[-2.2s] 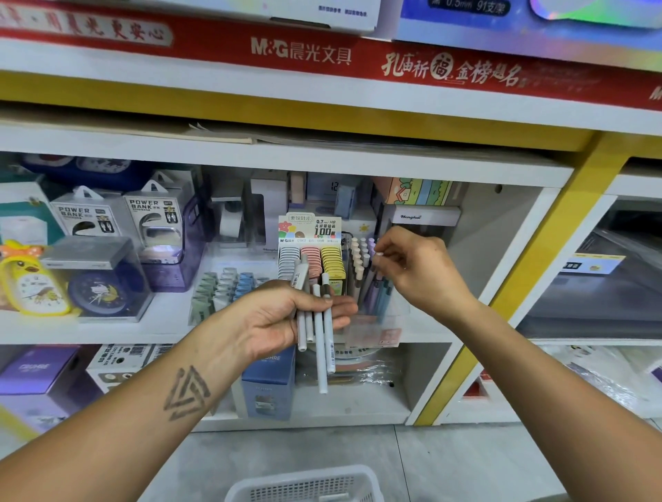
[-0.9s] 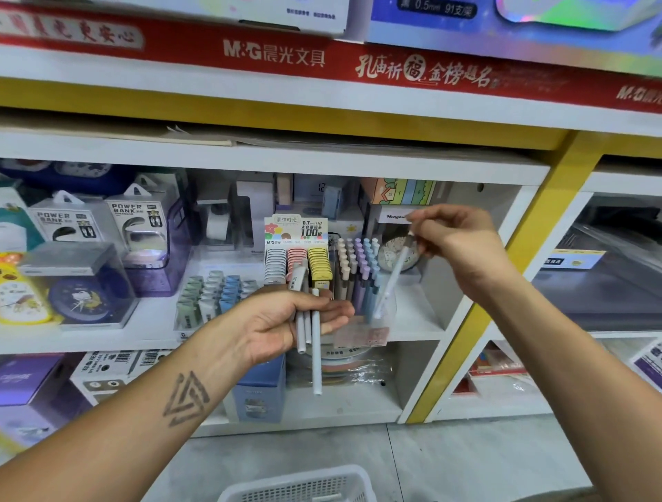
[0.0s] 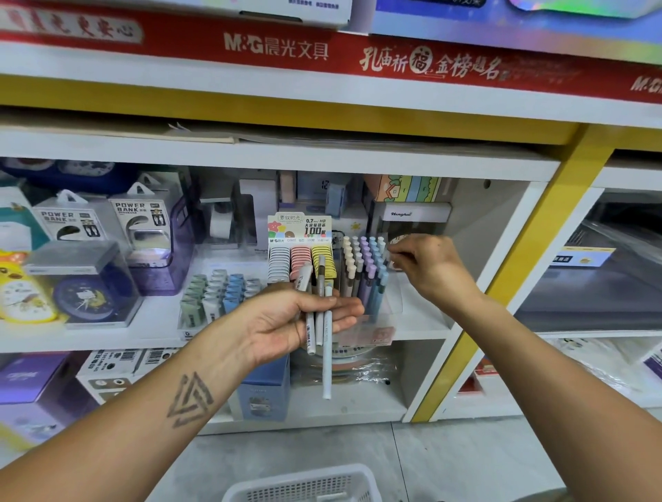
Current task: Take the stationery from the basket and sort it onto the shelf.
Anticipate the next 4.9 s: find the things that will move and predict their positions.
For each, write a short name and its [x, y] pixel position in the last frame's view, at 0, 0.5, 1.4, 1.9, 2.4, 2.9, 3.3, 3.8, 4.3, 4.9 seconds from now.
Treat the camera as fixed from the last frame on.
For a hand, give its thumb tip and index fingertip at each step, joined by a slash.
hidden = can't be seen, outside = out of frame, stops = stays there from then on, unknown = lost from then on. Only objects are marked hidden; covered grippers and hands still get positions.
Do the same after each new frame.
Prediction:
bunch of white and pale blue pens: [320, 321] [319, 312] [319, 308] [321, 309] [316, 308] [308, 309] [309, 309] hidden hidden hidden
pale blue mechanical pencil: [328, 342] [326, 339] [385, 268] [381, 285] hidden hidden hidden hidden hidden hidden
gray mechanical pencil: hidden [324, 294] [330, 299] [336, 303] [346, 295] [362, 281] [359, 293] hidden hidden hidden
gray mechanical pencil: hidden hidden [314, 313] [314, 316] [318, 314] [314, 316] [315, 317] [338, 314] [369, 287] [360, 292]
white eraser: [304, 279] [304, 275] [304, 277] [307, 279] [308, 275] [289, 276] [291, 278] [309, 282] [305, 299] [320, 293]
left hand: [337, 313]/[349, 305] [340, 306]/[357, 296] [335, 310]/[349, 301] [340, 314]/[355, 306] [344, 309]/[363, 304] [316, 311]/[331, 303] [323, 314]/[335, 301] [344, 316]/[360, 306] [323, 279]/[333, 297] [323, 300]/[334, 292]
right hand: [395, 254]/[387, 252] [337, 266]/[340, 273] [403, 248]/[402, 246] [393, 261]/[386, 256] [368, 249]/[363, 242] [369, 258]/[373, 255] [363, 270]/[363, 270] [343, 267]/[341, 260] [377, 265]/[380, 261] [360, 274]/[356, 270]

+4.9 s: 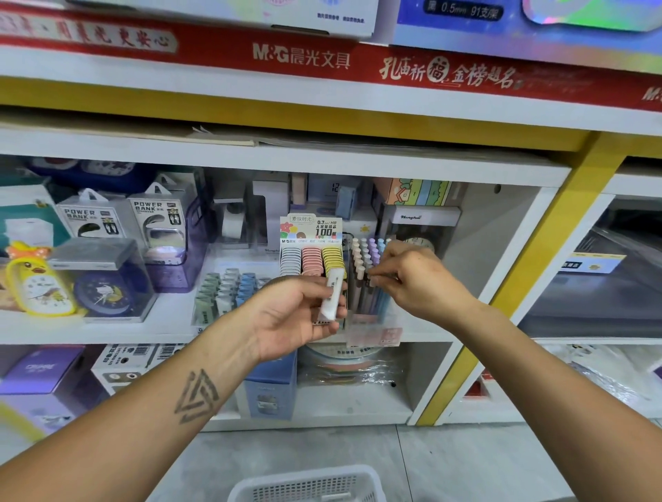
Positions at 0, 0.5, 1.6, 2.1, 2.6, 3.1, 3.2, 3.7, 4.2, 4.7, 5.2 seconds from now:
white eraser: [332, 293] [308, 270] [260, 259] hidden hidden hidden hidden hidden hidden hidden hidden
left hand: [335, 300]/[345, 292] [309, 303]/[316, 295] [188, 330]/[223, 273] [201, 334]/[236, 280] [199, 336]/[235, 284] [253, 377]/[273, 367] [262, 429]/[281, 422] outside outside outside outside
right hand: [370, 275]/[366, 271] [313, 272]/[312, 268] [263, 251]/[256, 248] [263, 267]/[256, 264] [266, 266]/[259, 264] [308, 344]/[288, 348] [319, 403]/[300, 408] outside outside outside outside

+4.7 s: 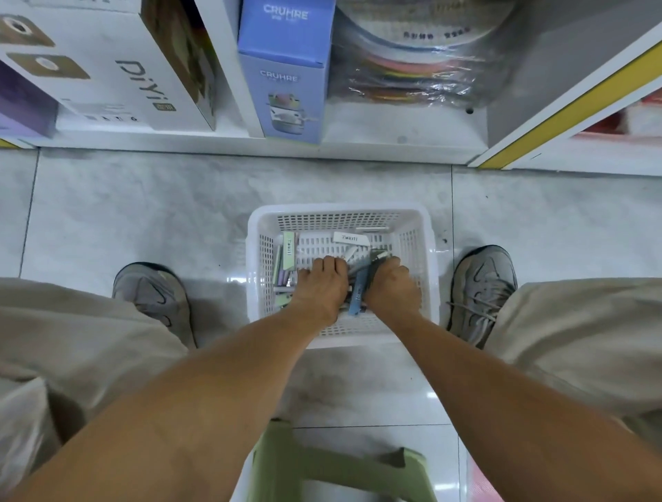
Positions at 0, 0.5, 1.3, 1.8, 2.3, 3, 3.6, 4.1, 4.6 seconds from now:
bunch of assorted pens and stationery: [355, 279] [359, 277] [328, 283] [312, 283] [361, 245] hidden hidden hidden hidden
yellow pencil lead case: [381, 251] [382, 246] [339, 260] [356, 266] [514, 265] hidden hidden hidden hidden
left hand: [328, 309]/[335, 269] [329, 298]/[341, 266] [320, 313]/[331, 280] [332, 291]/[334, 263] [385, 206]/[382, 175] unknown
right hand: [376, 279]/[388, 271] [387, 271]/[386, 269] [356, 282]/[349, 267] [376, 267]/[366, 261] [458, 196]/[462, 160] unknown

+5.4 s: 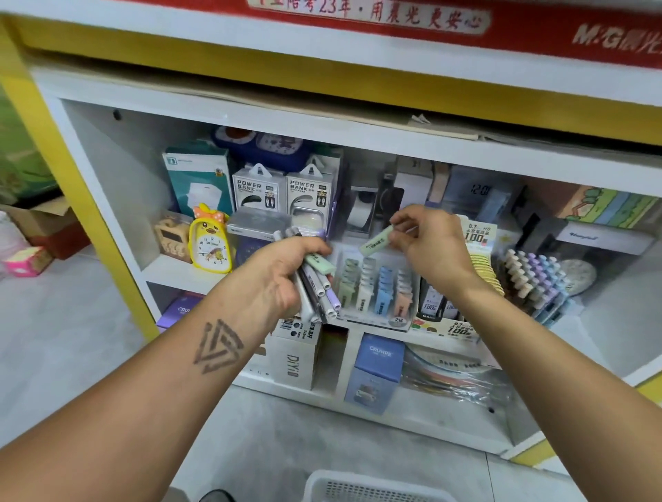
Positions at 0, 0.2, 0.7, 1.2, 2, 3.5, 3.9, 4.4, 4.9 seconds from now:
bunch of assorted pens and stationery: [314, 282] [302, 280] [305, 282] [356, 295] [332, 285] [304, 288] [376, 308] [474, 334] [486, 341]
green eraser: [378, 241] [359, 249] [352, 263] hidden hidden hidden hidden hidden hidden
green eraser: [319, 263] [306, 258] [310, 265] [375, 283] [380, 240] [356, 255] hidden hidden hidden
gray mechanical pencil: hidden hidden hidden hidden hidden hidden [389, 304] [520, 307] [621, 312]
purple mechanical pencil: [330, 294] [319, 290] [321, 298] [370, 320] [349, 303] [321, 310] [385, 336] [487, 347] [498, 346]
left hand: [332, 256]/[328, 256] [318, 252]/[312, 254] [323, 256]/[314, 260] [400, 260]/[391, 268] [346, 244]/[349, 267] [328, 249]/[327, 270] [429, 277]/[418, 293] [512, 298]/[512, 309] [516, 319]/[516, 320]
right hand: [394, 234]/[391, 224] [375, 237]/[371, 230] [360, 254]/[351, 252] [375, 284]/[367, 256] [391, 227]/[396, 225] [362, 245]/[351, 244] [393, 248]/[396, 258] [545, 260]/[534, 252] [629, 267]/[644, 266]

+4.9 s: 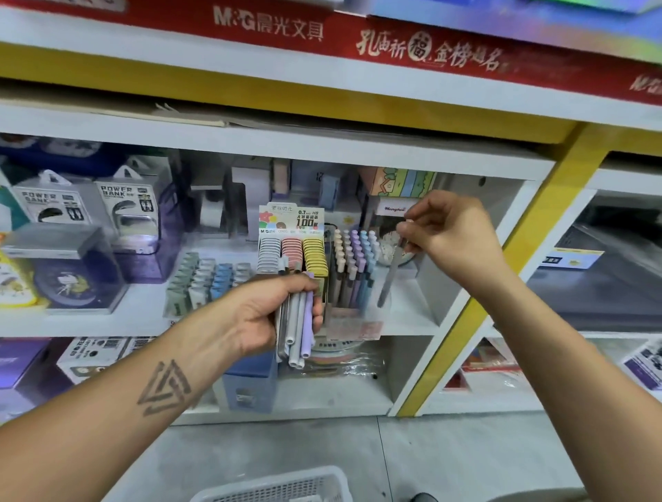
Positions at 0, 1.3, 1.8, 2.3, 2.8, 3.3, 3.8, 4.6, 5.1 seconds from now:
bunch of assorted pens and stationery: [296, 319] [307, 324] [299, 330] [299, 327] [302, 332] [309, 333] [302, 331] [311, 333] [309, 332]
gray mechanical pencil: [393, 269] [351, 278] hidden hidden hidden hidden hidden hidden hidden
purple mechanical pencil: [307, 321] [323, 324] [352, 285] [367, 269] [358, 290] hidden hidden hidden hidden
gray mechanical pencil: hidden hidden hidden hidden hidden [323, 338] [402, 270] [380, 278] [379, 285]
pale blue mechanical pencil: hidden hidden hidden hidden hidden [313, 342] [312, 336] [326, 335] [325, 332]
left hand: [321, 292]/[321, 293] [340, 293]/[345, 301] [325, 296]/[329, 306] [321, 304]/[324, 308] [325, 305]/[327, 312] [335, 299]/[346, 312] [328, 307]/[330, 312] [329, 316]/[338, 320] [334, 314]/[344, 319]
right hand: [401, 229]/[408, 226] [357, 243]/[354, 253] [373, 234]/[372, 236] [386, 230]/[387, 227] [365, 272]/[367, 276] [321, 280]/[330, 293] [416, 218]/[416, 222] [388, 252]/[384, 254] [389, 263]/[385, 260]

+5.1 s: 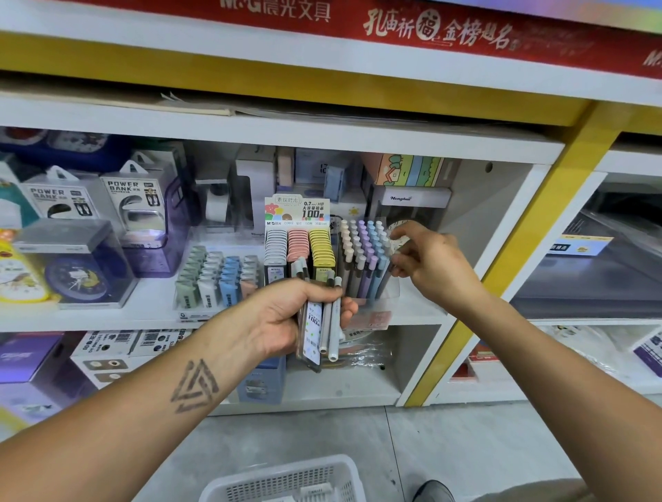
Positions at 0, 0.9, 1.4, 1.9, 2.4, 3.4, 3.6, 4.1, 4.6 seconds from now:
bunch of assorted pens and stationery: [320, 321] [308, 319] [316, 321] [316, 320] [293, 321] [302, 346] [297, 344] [319, 335] [329, 337]
pale blue mechanical pencil: [335, 321] [372, 258] [385, 270] hidden hidden hidden hidden hidden hidden
gray mechanical pencil: [326, 319] [318, 317] [327, 315] [335, 310] [372, 249] hidden hidden hidden hidden
white-capped mechanical pencil: hidden hidden hidden hidden hidden [325, 280] [349, 273] [393, 272] [384, 282]
left hand: [343, 303]/[354, 307] [332, 300]/[339, 302] [340, 300]/[345, 304] [349, 296]/[359, 292] [324, 292]/[321, 300] [364, 320]/[361, 317] [359, 312]/[357, 311] [347, 310]/[347, 317] [354, 321]/[365, 309]
right hand: [397, 252]/[392, 249] [399, 210]/[402, 206] [395, 254]/[398, 254] [369, 239]/[368, 243] [397, 211]/[395, 207] [333, 263]/[329, 266] [369, 241]/[364, 242] [404, 247]/[399, 243] [393, 269]/[391, 266]

